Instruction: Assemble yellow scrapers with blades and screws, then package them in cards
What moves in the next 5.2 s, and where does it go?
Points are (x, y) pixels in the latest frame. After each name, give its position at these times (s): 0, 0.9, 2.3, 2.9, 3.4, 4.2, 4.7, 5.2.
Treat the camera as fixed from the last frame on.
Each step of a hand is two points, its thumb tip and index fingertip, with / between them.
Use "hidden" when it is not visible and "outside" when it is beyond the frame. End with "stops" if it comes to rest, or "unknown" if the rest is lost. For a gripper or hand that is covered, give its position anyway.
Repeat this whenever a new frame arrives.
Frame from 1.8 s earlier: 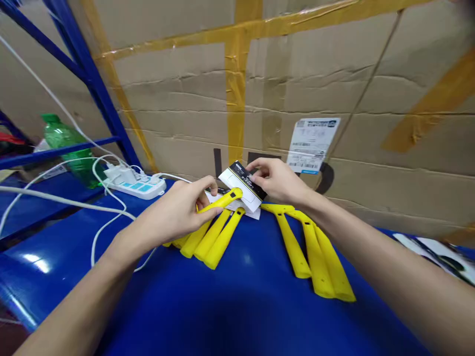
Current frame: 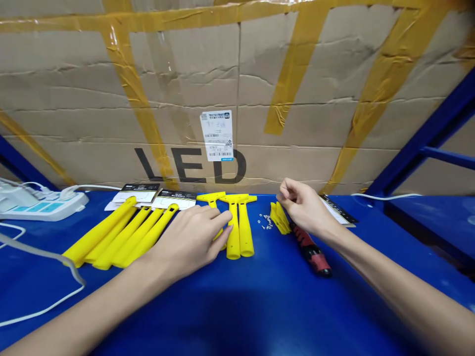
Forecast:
yellow scraper handle: (214, 208) (221, 198) (248, 202) (247, 204) (246, 211) (246, 216) (246, 218) (248, 222)
metal scraper blade: hidden (294, 212) (294, 212) (292, 212) (293, 213) (291, 212) (292, 218) (293, 225)
left hand: (229, 226)/(223, 231) (253, 212)/(244, 209) (248, 209)/(259, 198) (244, 210)/(257, 201) (253, 218)/(250, 212) (253, 223)/(249, 221) (251, 226)/(252, 223) (259, 230)/(263, 224)
right hand: (281, 201)/(288, 199) (322, 203)/(317, 202) (297, 218)/(298, 214) (295, 217)/(296, 212) (300, 218)/(296, 211) (285, 221)/(291, 223) (285, 223)/(290, 222) (284, 231)/(294, 226)

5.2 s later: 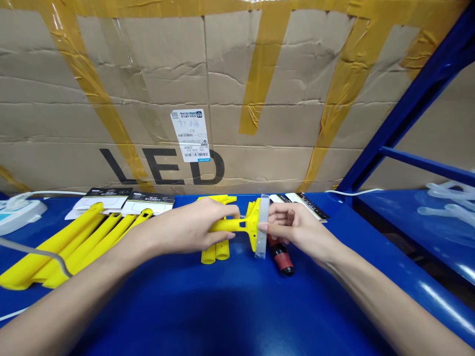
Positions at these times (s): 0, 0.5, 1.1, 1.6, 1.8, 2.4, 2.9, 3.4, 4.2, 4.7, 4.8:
yellow scraper handle: (220, 225) (218, 223) (206, 216) (208, 218) (209, 221) (211, 224) (210, 223) (214, 223) (220, 226) (206, 217) (199, 211)
metal scraper blade: (262, 226) (259, 224) (240, 215) (242, 220) (244, 222) (248, 225) (247, 224) (250, 225) (255, 232) (237, 227) (227, 216)
yellow plastic clamp plate: hidden hidden (252, 214) (261, 203) (267, 200) (264, 211) (269, 205) (254, 224) (248, 229) (230, 221) (219, 216)
left hand: (231, 232)/(236, 226) (229, 230)/(231, 225) (214, 224)/(210, 222) (216, 227)/(212, 226) (218, 229)/(213, 230) (219, 232)/(216, 232) (219, 232)/(214, 232) (222, 230)/(221, 228) (246, 232)/(224, 237) (228, 221)/(210, 229) (217, 215)/(198, 224)
right hand: (251, 233)/(264, 227) (266, 201)/(266, 215) (258, 215)/(256, 209) (266, 206)/(259, 191) (273, 208)/(267, 204) (265, 210)/(270, 200) (267, 215)/(280, 207) (251, 231)/(261, 222) (241, 236)/(256, 234) (240, 220)/(242, 216) (251, 209)/(248, 206)

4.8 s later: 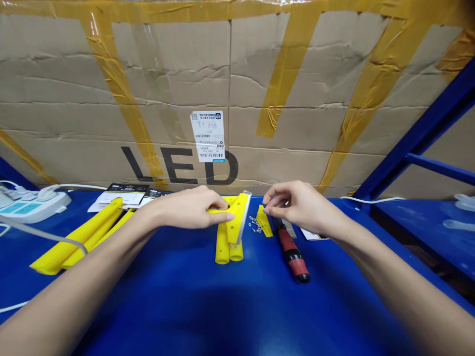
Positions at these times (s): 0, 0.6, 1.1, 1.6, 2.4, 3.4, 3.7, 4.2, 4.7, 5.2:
yellow scraper handle: (217, 212) (212, 213) (210, 213) (210, 213) (194, 221) (195, 219) (215, 209) (234, 205) (201, 215) (195, 214)
metal scraper blade: (244, 218) (234, 223) (235, 231) (233, 226) hidden (238, 215) (248, 215) (261, 216) (244, 185) (239, 188)
yellow plastic clamp plate: (236, 218) (227, 221) (228, 224) (226, 224) (228, 215) (231, 213) (241, 213) (253, 210) hidden hidden
left hand: (234, 216)/(215, 224) (225, 219)/(205, 224) (230, 220)/(207, 226) (227, 225)/(204, 227) (223, 218)/(204, 222) (230, 216)/(211, 221) (233, 216)/(232, 203) (223, 215)/(261, 221) (231, 199)/(238, 186) (223, 199)/(231, 188)
right hand: (267, 212)/(265, 208) (256, 216)/(253, 216) (237, 209)/(241, 222) (254, 215)/(259, 215) (231, 221)/(235, 238) (236, 206)/(245, 207) (235, 221)/(240, 216) (248, 215)/(254, 213) (260, 213)/(260, 215) (266, 217)/(255, 219)

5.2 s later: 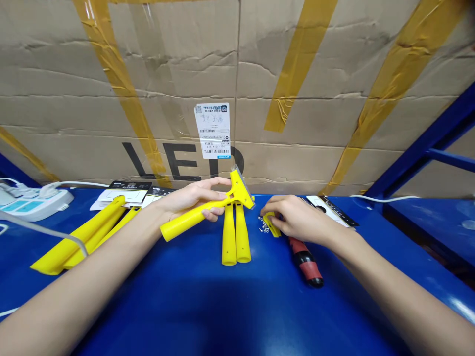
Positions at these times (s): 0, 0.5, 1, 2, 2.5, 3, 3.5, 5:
yellow scraper handle: (200, 214) (202, 215) (200, 215) (201, 218) (201, 219) (201, 220) (201, 225) (202, 220)
metal scraper blade: (246, 186) (247, 188) (247, 192) (249, 194) (249, 193) (250, 190) hidden (251, 197)
left hand: (230, 198)/(237, 185) (231, 201)/(238, 189) (227, 202)/(237, 191) (229, 204)/(243, 193) (229, 205)/(242, 193) (232, 206)/(243, 193) (233, 211)/(243, 198) (233, 207)/(241, 194)
right hand: (274, 216)/(262, 219) (272, 220)/(264, 222) (272, 211)/(262, 215) (275, 208)/(265, 206) (258, 215)/(258, 212) (257, 212)/(255, 212) (252, 216)/(255, 192) (277, 230)/(271, 228)

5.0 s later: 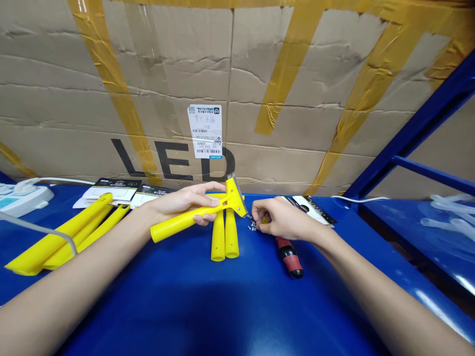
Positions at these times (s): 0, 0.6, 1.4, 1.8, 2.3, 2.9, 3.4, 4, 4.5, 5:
yellow scraper handle: (193, 217) (201, 224) (201, 227) (198, 219) (197, 218) (194, 251) (189, 253) (190, 259) (212, 257) (210, 259)
metal scraper blade: (240, 195) (250, 206) (253, 206) (245, 196) (241, 191) (229, 193) (216, 199) (219, 204) (237, 197) (231, 200)
red and black screwdriver: (286, 250) (286, 250) (286, 250) (286, 250) (286, 251) (308, 212) (299, 223) (288, 223) (308, 215) (303, 214)
small silver screw: (240, 211) (246, 220) (250, 221) (244, 211) (241, 205) (238, 210) (226, 214) hidden hidden hidden
small silver screw: hidden (246, 201) (244, 202) (237, 192) (232, 187) (221, 197) (210, 204) (213, 208) hidden hidden
left hand: (223, 204)/(231, 192) (230, 215)/(236, 202) (232, 217)/(238, 204) (229, 207)/(235, 195) (231, 202)/(233, 190) (224, 220)/(219, 202) (213, 224)/(205, 209) (220, 229)/(207, 213) (245, 220)/(221, 208) (244, 221)/(219, 210)
right hand: (264, 226)/(259, 225) (250, 201)/(263, 199) (243, 204)/(258, 194) (266, 202)/(264, 199) (276, 242)/(279, 232) (302, 212)/(301, 206) (299, 226)/(299, 215) (296, 230)/(293, 224) (330, 197)/(324, 206) (310, 213)/(309, 204)

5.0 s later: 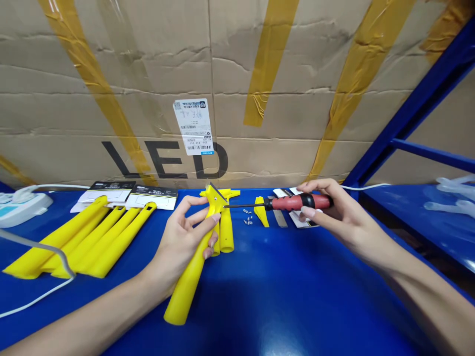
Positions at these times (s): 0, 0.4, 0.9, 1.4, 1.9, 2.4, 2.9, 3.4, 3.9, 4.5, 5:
red and black screwdriver: (289, 203) (286, 206) (279, 208) (279, 207) (281, 209) (281, 206) (278, 210) (278, 208) (283, 209) (284, 211) (294, 202)
left hand: (232, 214)/(209, 205) (230, 213)/(208, 204) (225, 210)/(203, 201) (224, 210)/(204, 202) (224, 209)/(204, 199) (225, 209)/(204, 199) (222, 208)/(204, 200) (228, 212)/(208, 204) stops
right hand: (301, 203)/(301, 193) (304, 195)/(301, 199) (294, 210)/(292, 195) (298, 207)/(294, 187) (300, 201)/(295, 193) (297, 200)/(294, 189) (294, 203)/(290, 200) (301, 194)/(295, 193) (297, 200)/(298, 201) (287, 215)/(284, 205) (309, 191)/(309, 201)

